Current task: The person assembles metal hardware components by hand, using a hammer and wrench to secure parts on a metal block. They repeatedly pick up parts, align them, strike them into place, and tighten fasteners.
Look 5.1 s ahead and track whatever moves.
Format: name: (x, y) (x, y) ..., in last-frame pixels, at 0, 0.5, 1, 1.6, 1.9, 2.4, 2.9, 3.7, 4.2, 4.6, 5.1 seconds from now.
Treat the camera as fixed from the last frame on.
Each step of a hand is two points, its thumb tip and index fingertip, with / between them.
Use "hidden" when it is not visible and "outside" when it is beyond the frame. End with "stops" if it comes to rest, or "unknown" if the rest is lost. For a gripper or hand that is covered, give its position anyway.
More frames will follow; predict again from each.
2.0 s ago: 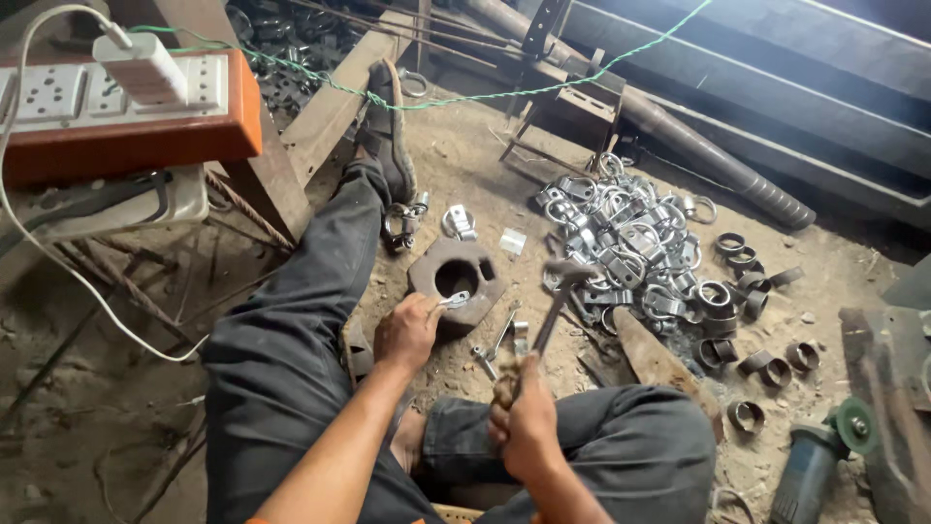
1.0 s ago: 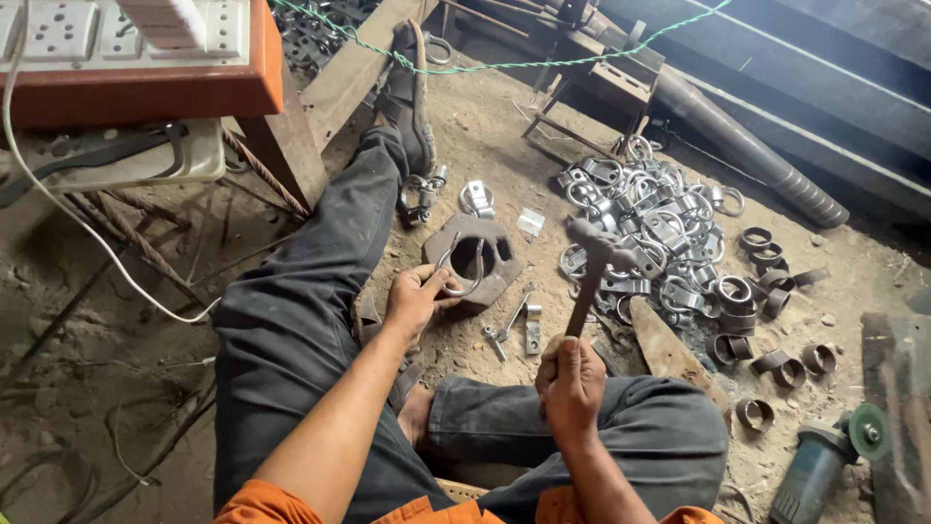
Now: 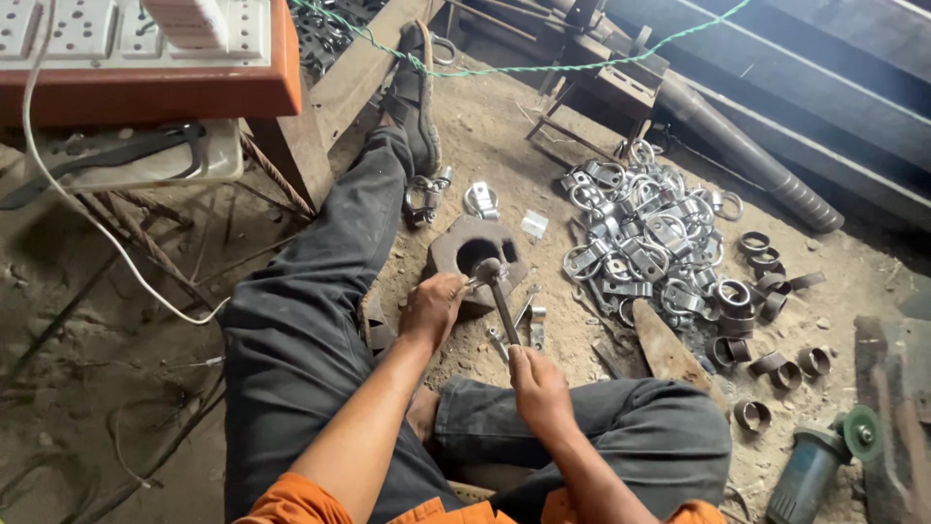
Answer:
hammer: (505, 316) (624, 305) (586, 303) (581, 307) (580, 307) (579, 310) (576, 308) (590, 305) (567, 284) stops
open steel ring shackle: (473, 284) (489, 279) (487, 274) (490, 277) (489, 277) (488, 278) (489, 275) (480, 318) (464, 331) (433, 332) (433, 332)
flat steel bracket with bearing eye: (537, 327) (537, 327) (537, 327) (537, 327) (537, 327) (537, 327) (537, 327) (537, 327) (548, 312) (558, 293) (513, 306)
left hand: (463, 287)/(467, 281) (467, 283)/(470, 281) (470, 278)/(477, 286) (473, 279)/(482, 288) (471, 278)/(481, 287) (472, 277)/(480, 286) (471, 276)/(480, 285) (469, 310)/(469, 323) (458, 323)/(463, 313) (503, 337)/(494, 309) (492, 327)/(498, 333)
right hand: (517, 347)/(514, 371) (589, 353)/(572, 363) (577, 345)/(564, 366) (558, 340)/(554, 359) (557, 339)/(552, 359) (556, 340)/(554, 359) (555, 338)/(551, 358) (584, 321)/(594, 319) (527, 327)/(540, 313) (528, 305)/(540, 299) (571, 284)/(564, 285)

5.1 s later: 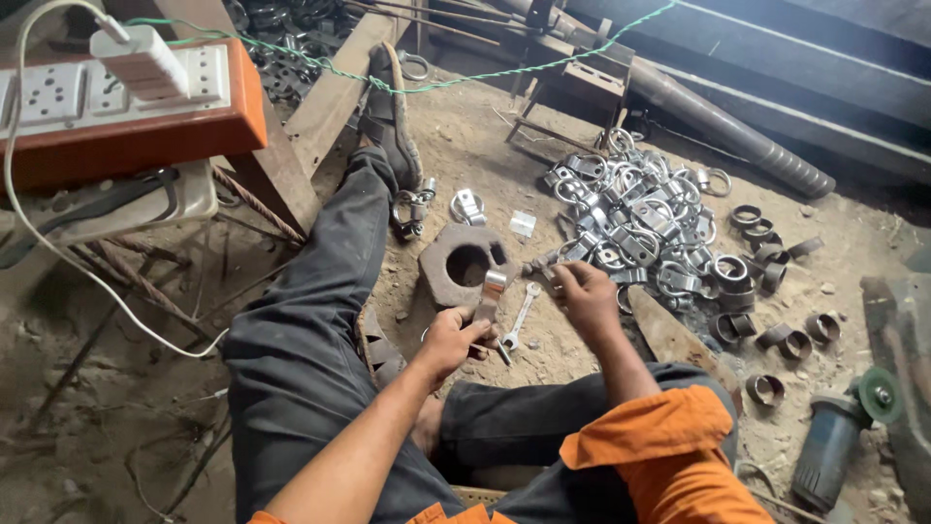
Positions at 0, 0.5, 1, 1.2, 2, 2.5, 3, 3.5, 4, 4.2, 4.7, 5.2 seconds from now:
hammer: (553, 277) (567, 292) (562, 287) (562, 287) (541, 285) (498, 326) (516, 307) (531, 299) (514, 305) (522, 316) (554, 303) (568, 283)
flat steel bracket with bearing eye: (490, 295) (486, 292) (489, 280) (481, 284) (474, 300) (467, 300) (472, 304) (473, 298) (470, 298) (471, 298) (463, 298) (463, 301)
left hand: (485, 321)/(492, 326) (482, 318)/(487, 321) (483, 311)/(488, 318) (477, 311)/(485, 317) (468, 310)/(472, 335) (466, 309)/(470, 334) (466, 313)/(466, 335) (458, 311)/(453, 311) (450, 312)/(445, 316) (454, 313)/(449, 317) (459, 316)/(464, 322) (458, 316)/(464, 323)
right hand: (556, 269)/(550, 270) (568, 307)/(580, 295) (567, 312)/(577, 304) (568, 306)/(580, 299) (542, 328)/(527, 322) (512, 346)/(507, 355) (528, 335)/(518, 349) (541, 330)/(530, 339) (521, 342)/(514, 361) (530, 340)/(521, 356) (551, 330)/(543, 329) (572, 297)/(584, 279)

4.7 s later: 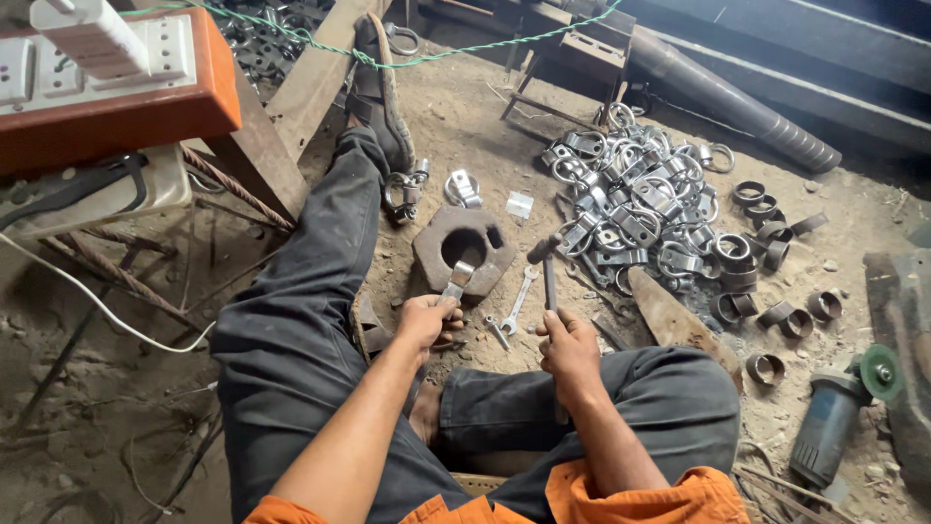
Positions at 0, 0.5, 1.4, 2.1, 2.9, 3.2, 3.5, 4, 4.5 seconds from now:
hammer: (550, 287) (564, 265) (580, 296) stops
open steel ring shackle: hidden hidden (433, 320) (442, 319) (445, 269) (460, 302) (480, 322) stops
flat steel bracket with bearing eye: (457, 282) (457, 285) (532, 272) (528, 269) (516, 276) (505, 303) (504, 321) (504, 293) (496, 293)
left hand: (453, 300)/(458, 307) (452, 300)/(458, 308) (438, 343)/(438, 338) (430, 328)/(429, 323) (436, 276)/(444, 266) (461, 301)/(470, 294) (494, 338)/(498, 312) (481, 299)/(491, 298) (477, 293)/(483, 291)
right hand: (548, 313)/(539, 312) (569, 279)/(580, 260) (524, 281)/(511, 280) (525, 283)/(511, 273) (514, 292)/(504, 292) (507, 322)/(507, 314) (505, 337)/(512, 328) (500, 293)/(500, 283) (488, 301)/(484, 285)

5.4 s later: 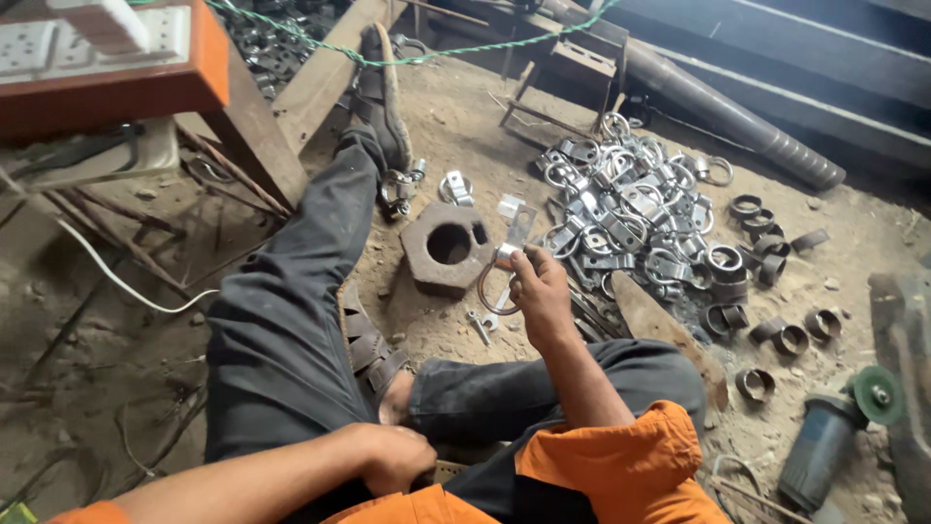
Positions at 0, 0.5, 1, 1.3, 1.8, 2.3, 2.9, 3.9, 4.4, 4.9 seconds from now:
open steel ring shackle: (500, 288) (498, 287) (497, 288) (494, 287) (491, 288) (487, 284) (472, 302) (467, 290) (469, 293) (471, 298)
flat steel bracket with bearing eye: (515, 239) (513, 238) (510, 239) (508, 238) (505, 239) (500, 236) (475, 249) (465, 236) (465, 231) (469, 239)
steel bolt: (479, 327) (479, 327) (479, 327) (479, 327) (479, 327) (479, 327) hidden hidden (513, 269) (500, 264)
left hand: (398, 508)/(405, 482) (402, 479)/(419, 464) (405, 506)/(408, 490) (409, 493)/(424, 480) (416, 494)/(426, 488) (411, 476)/(426, 472) (473, 272)/(472, 273) (447, 260)/(469, 263) (438, 254)/(456, 272) (442, 258)/(458, 280)
right hand: (515, 253)/(507, 247) (516, 252)/(506, 247) (511, 254)/(503, 248) (508, 254)/(500, 250) (506, 254)/(499, 249) (500, 253)/(493, 249) (482, 271)/(473, 264) (488, 310)/(493, 312) (527, 253)/(524, 251) (519, 258)/(512, 255)

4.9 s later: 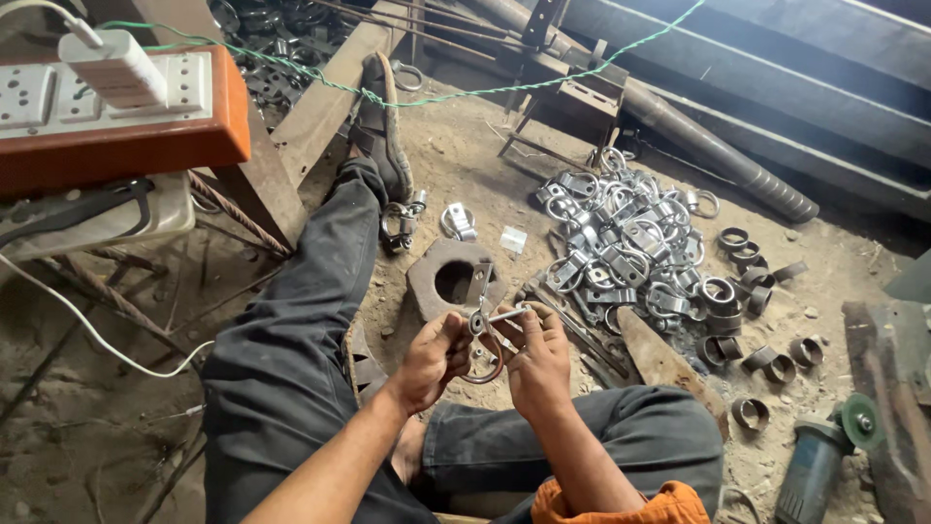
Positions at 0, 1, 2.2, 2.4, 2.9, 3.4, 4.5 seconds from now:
left hand: (450, 312)/(467, 334) (457, 314)/(470, 313) (458, 315)/(469, 302) (459, 315)/(467, 301) (467, 324)/(472, 303) (473, 327)/(478, 304) (475, 325)/(474, 299)
right hand: (530, 312)/(522, 307) (519, 317)/(510, 309) (513, 319)/(508, 308) (514, 319)/(508, 313) (514, 321)/(509, 311) (518, 324)/(518, 314) (490, 340)/(501, 315)

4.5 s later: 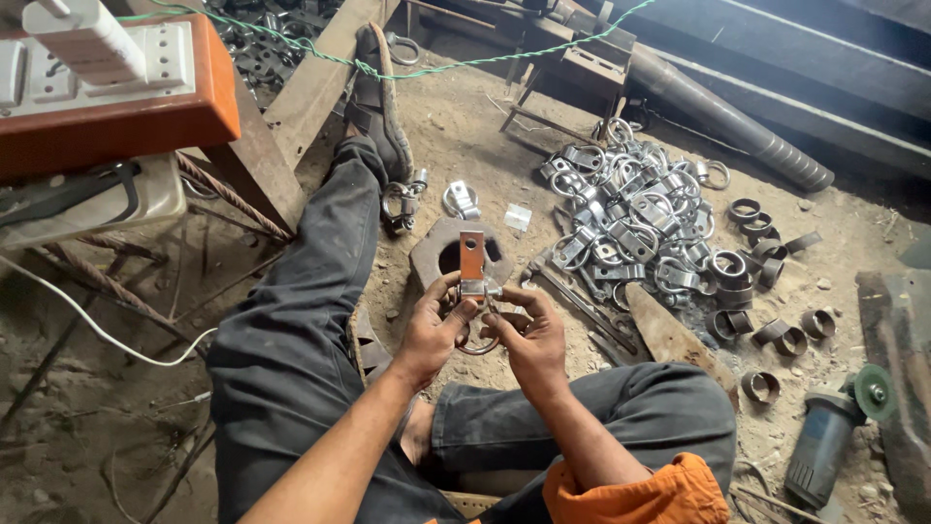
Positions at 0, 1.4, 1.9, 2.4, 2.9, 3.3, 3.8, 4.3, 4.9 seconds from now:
open steel ring shackle: (477, 329) (484, 334) (504, 335) (476, 342) stops
flat steel bracket with bearing eye: (471, 263) (478, 268) (476, 273) (469, 282) (455, 274) (453, 275) (475, 281) (469, 281) (464, 279)
steel bolt: (492, 290) (496, 297) (489, 302) (480, 318) (474, 309) (472, 308) (487, 313) stops
small steel nut: hidden hidden hidden hidden hidden (514, 311) (495, 316) (490, 311) (494, 307)
left hand: (475, 303)/(475, 277) (482, 306)/(484, 290) (466, 295)/(482, 291) (460, 291)/(479, 300) (458, 287)/(467, 292) (460, 289)/(468, 282) (478, 300)/(483, 291) (474, 299)/(479, 289) (470, 298)/(474, 288)
right hand: (491, 318)/(502, 292) (497, 317)/(500, 299) (501, 311)/(487, 302) (507, 332)/(500, 330) (492, 330)/(492, 325) (505, 310)/(511, 308) (497, 325)/(501, 313) (494, 323)/(495, 310) (496, 316)/(495, 298)

